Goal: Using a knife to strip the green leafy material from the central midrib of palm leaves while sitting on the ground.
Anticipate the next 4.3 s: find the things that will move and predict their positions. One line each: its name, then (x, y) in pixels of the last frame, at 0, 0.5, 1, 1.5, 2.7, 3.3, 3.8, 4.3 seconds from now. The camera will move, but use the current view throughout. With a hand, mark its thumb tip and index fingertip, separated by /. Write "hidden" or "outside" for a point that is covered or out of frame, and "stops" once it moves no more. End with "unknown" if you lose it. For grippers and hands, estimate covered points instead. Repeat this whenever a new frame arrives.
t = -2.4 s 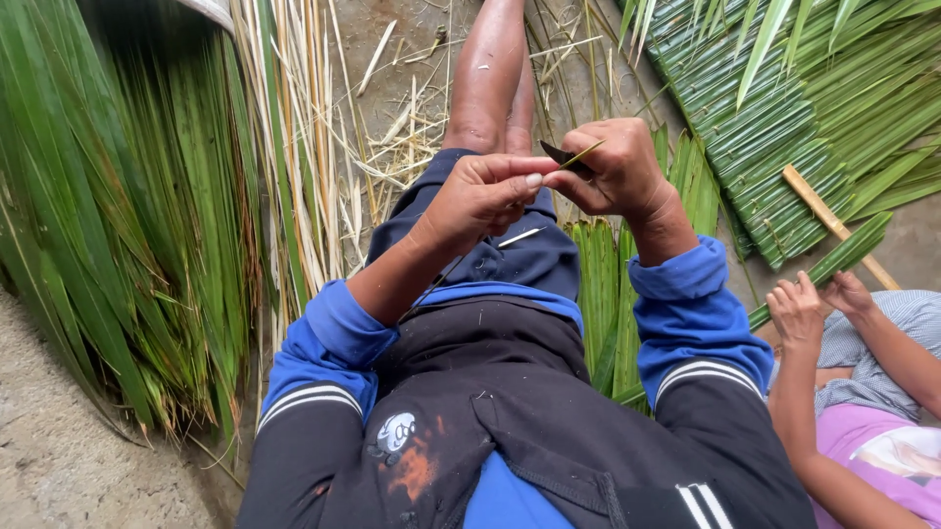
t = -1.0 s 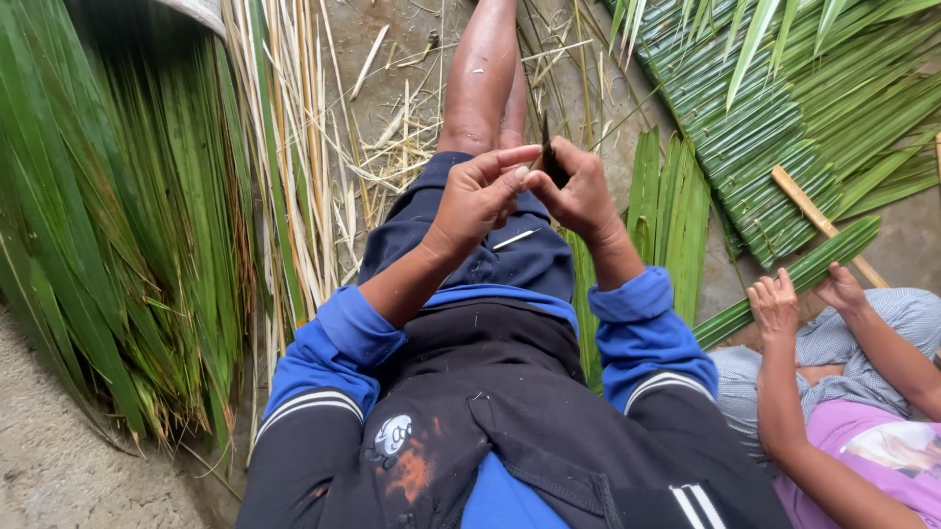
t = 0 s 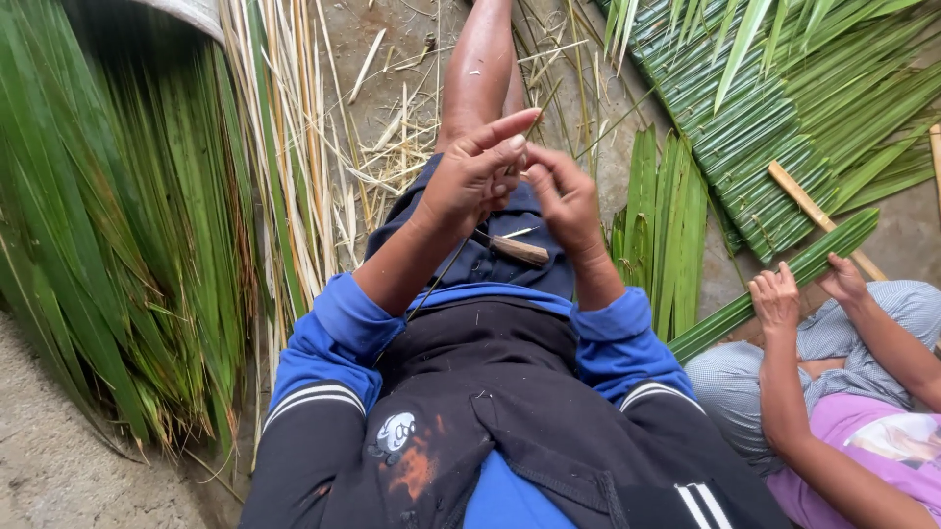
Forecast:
thin green palm midrib strip: (522, 156) (546, 140) (548, 136) (536, 128) (511, 140) (511, 150) (493, 179) (489, 171)
left hand: (517, 144)/(533, 113) (536, 151)/(553, 123) (539, 147)/(556, 118) (524, 128)/(542, 109) (514, 61)/(508, 113) (496, 65)/(504, 109) (470, 58)/(481, 104) (471, 68)/(499, 122)
right hand: (532, 175)/(525, 150) (572, 121)/(575, 101) (577, 128)/(585, 116) (564, 141)/(568, 132) (544, 158)/(552, 152) (519, 148)/(530, 131) (499, 186)/(507, 168) (495, 179)/(507, 162)

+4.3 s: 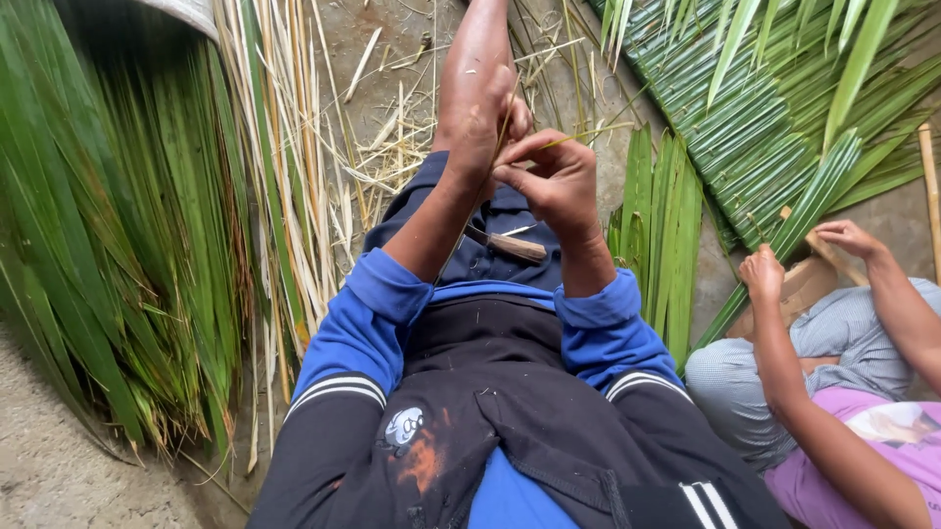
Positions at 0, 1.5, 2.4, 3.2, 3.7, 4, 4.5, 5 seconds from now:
thin green palm midrib strip: (493, 168) (474, 174) (487, 161) (491, 147) (493, 140) (490, 146) (473, 172) (488, 141)
left hand: (476, 62)/(503, 117) (430, 55)/(451, 97) (459, 64)/(470, 106) (471, 70)/(490, 119) (482, 63)/(492, 106) (482, 65)/(487, 106) (459, 60)/(465, 102) (490, 80)/(497, 123)
right hand: (498, 175)/(511, 159) (478, 185)/(488, 168) (492, 170)/(504, 152) (495, 149)/(512, 134) (495, 138)/(514, 123) (488, 151)/(507, 136) (480, 182)/(487, 165) (492, 145)/(505, 132)

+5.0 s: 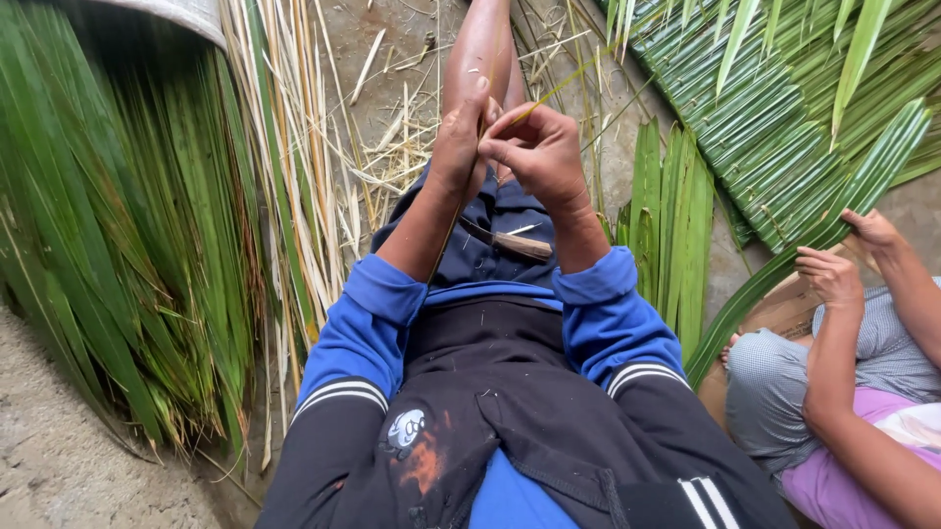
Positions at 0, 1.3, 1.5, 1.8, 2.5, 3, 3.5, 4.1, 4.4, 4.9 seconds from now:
thin green palm midrib strip: (479, 144) (477, 167) (490, 141) (484, 144) (468, 179) (484, 139) (474, 145) (459, 170) (464, 165) (474, 136)
left hand: (479, 84)/(488, 126) (475, 69)/(485, 104) (477, 65)/(486, 99) (468, 71)/(480, 105) (440, 79)/(453, 111) (479, 80)/(491, 115) (451, 76)/(468, 109) (417, 74)/(437, 106) (461, 71)/(478, 102) (454, 73)/(467, 105)
right hand: (484, 148)/(495, 135) (474, 175)/(491, 158) (486, 141)/(504, 126) (484, 145)/(501, 128) (475, 189)/(480, 175) (490, 144)/(500, 129) (479, 152)/(487, 134) (467, 177)/(472, 158) (468, 173)/(476, 155) (479, 141)/(488, 124)

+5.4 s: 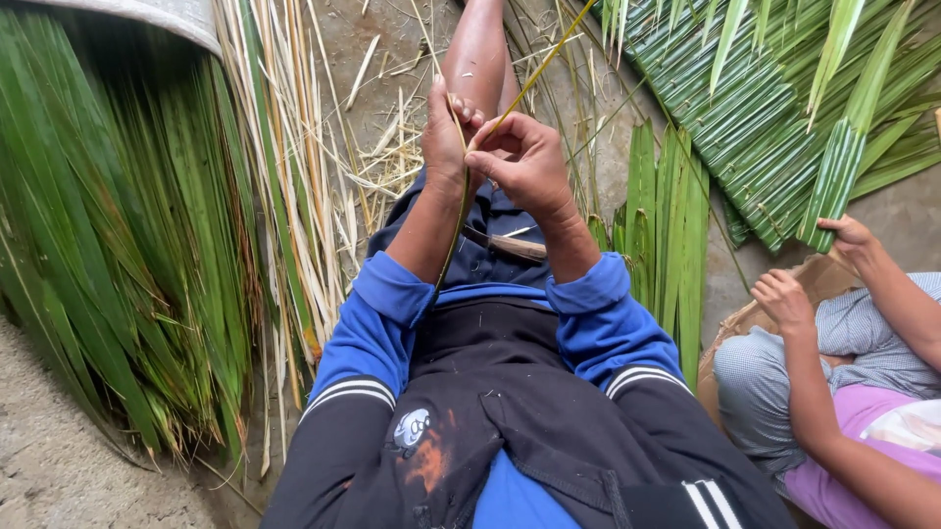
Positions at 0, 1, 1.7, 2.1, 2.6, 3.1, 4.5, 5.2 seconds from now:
thin green palm midrib strip: (468, 154) (489, 116) (473, 139) (461, 165) (471, 127) (462, 141) (453, 145) (455, 150)
left hand: (434, 80)/(450, 112) (458, 64)/(473, 87) (445, 72)/(464, 99) (422, 72)/(439, 97) (465, 76)/(481, 99) (441, 71)/(458, 93) (434, 72)/(448, 94) (456, 94)/(474, 121)
right hand: (471, 163)/(479, 142) (498, 118)/(510, 103) (477, 149)/(490, 130) (467, 173)/(477, 153) (478, 130)/(492, 117) (468, 146)/(478, 128) (457, 150)/(467, 129) (461, 157)/(469, 139)

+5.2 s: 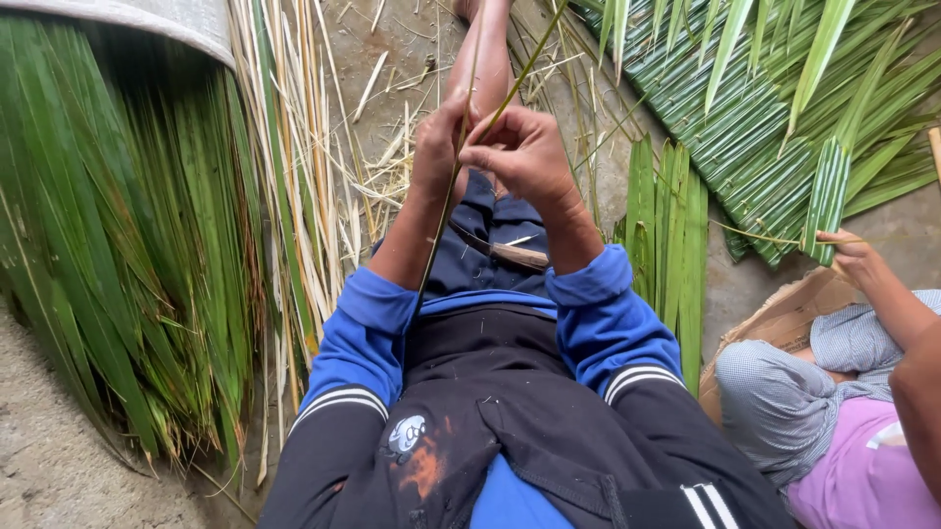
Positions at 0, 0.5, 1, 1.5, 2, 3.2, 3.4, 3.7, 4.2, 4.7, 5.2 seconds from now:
thin green palm midrib strip: (459, 153) (463, 134) (457, 149) (448, 177) (466, 136) (456, 170) (474, 137) (474, 127) (464, 144) (451, 171) (460, 141)
left hand: (460, 98)/(477, 125) (446, 81)/(463, 99) (435, 78)/(450, 102) (406, 74)/(429, 99) (467, 88)/(483, 107) (442, 64)/(469, 87) (471, 92)/(494, 114) (464, 75)/(480, 104) (447, 71)/(465, 97) (427, 73)/(441, 91) (458, 88)/(471, 120)
right hand: (465, 160)/(473, 141) (469, 137)/(480, 118) (461, 154)/(472, 136) (455, 185)/(463, 168) (472, 140)/(486, 122) (463, 176)/(471, 161) (478, 142)/(493, 124) (480, 130)/(495, 112) (469, 150)/(481, 130) (458, 177)/(466, 160) (464, 141)/(475, 125)

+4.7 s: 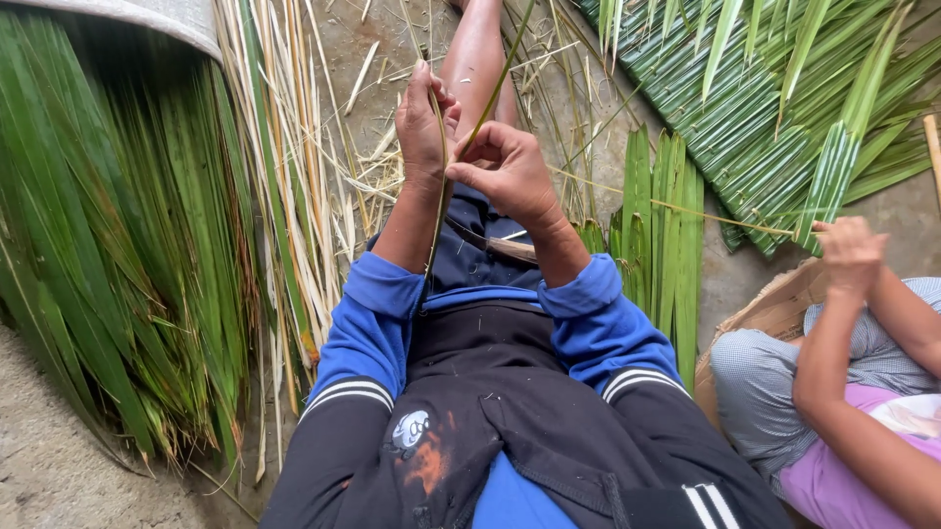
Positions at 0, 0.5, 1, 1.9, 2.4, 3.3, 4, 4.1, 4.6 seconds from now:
thin green palm midrib strip: (445, 169) (454, 138) (457, 127) (445, 173) (448, 136) (441, 145) (435, 166) (437, 157) (456, 124)
left hand: (420, 70)/(435, 88) (452, 85)/(465, 117) (437, 69)/(454, 91) (409, 67)/(427, 90) (445, 83)/(456, 113) (414, 68)/(433, 97) (408, 67)/(427, 95) (429, 72)/(452, 105) (438, 70)/(455, 90)
right hand: (453, 174)/(460, 157) (458, 138)/(468, 122) (462, 131)/(472, 109) (451, 180)/(458, 161) (454, 138)/(462, 122) (447, 150)/(454, 129) (441, 171)/(448, 154) (444, 161)/(449, 141) (462, 125)/(474, 107)

